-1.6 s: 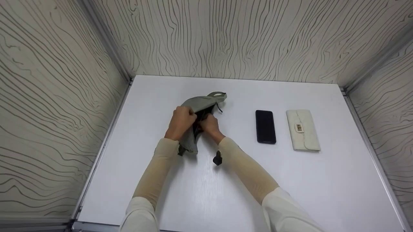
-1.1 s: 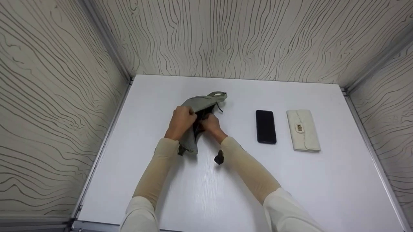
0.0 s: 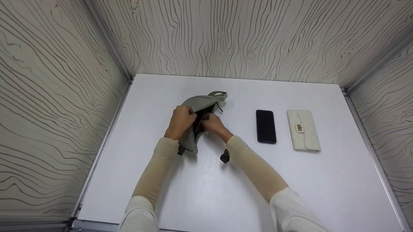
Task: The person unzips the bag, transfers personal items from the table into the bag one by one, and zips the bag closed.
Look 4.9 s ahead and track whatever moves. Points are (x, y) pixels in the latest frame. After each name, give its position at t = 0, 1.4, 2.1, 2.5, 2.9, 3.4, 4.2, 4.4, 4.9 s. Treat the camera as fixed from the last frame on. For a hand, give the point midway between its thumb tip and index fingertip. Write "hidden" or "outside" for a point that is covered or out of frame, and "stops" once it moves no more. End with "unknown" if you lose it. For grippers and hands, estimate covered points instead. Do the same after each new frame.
right hand: (208, 128) (211, 125) (213, 125) (215, 125) (219, 123) (222, 122) (229, 119) (232, 118) (237, 116)

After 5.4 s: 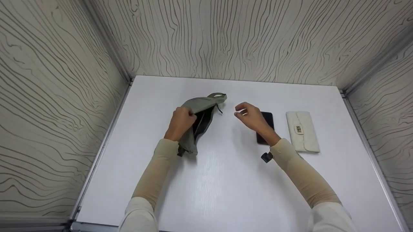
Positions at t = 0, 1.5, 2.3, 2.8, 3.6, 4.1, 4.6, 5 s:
right hand: (240, 117) (250, 115) (259, 114) (264, 113) (269, 114) (270, 114) stops

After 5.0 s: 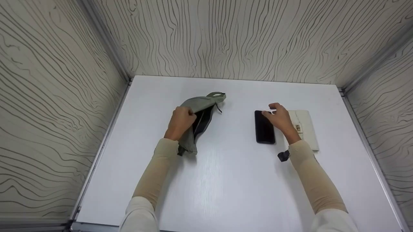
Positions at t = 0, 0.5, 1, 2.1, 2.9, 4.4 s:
right hand: (271, 114) (271, 115) (271, 117) (271, 122) (272, 126) (271, 126)

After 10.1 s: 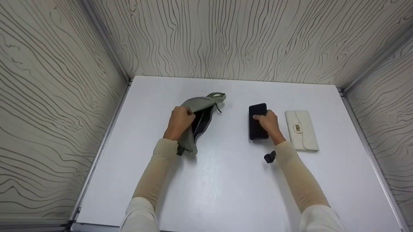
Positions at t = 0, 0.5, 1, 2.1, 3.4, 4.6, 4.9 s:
black smartphone: (258, 121) (257, 121) (255, 121) (252, 119) (246, 118) (240, 119) (239, 119)
right hand: (265, 120) (263, 119) (261, 119) (256, 117) (250, 116) (244, 117) (243, 117)

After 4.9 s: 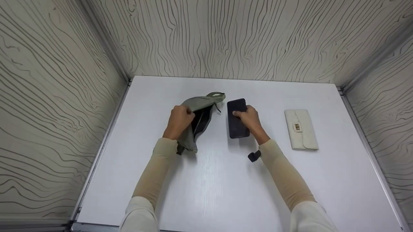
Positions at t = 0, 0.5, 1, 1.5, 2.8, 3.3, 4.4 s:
black smartphone: (238, 118) (235, 119) (233, 119) (231, 119) (224, 120) (221, 121) (217, 121)
right hand: (242, 116) (239, 117) (237, 117) (235, 117) (228, 119) (226, 120) (221, 120)

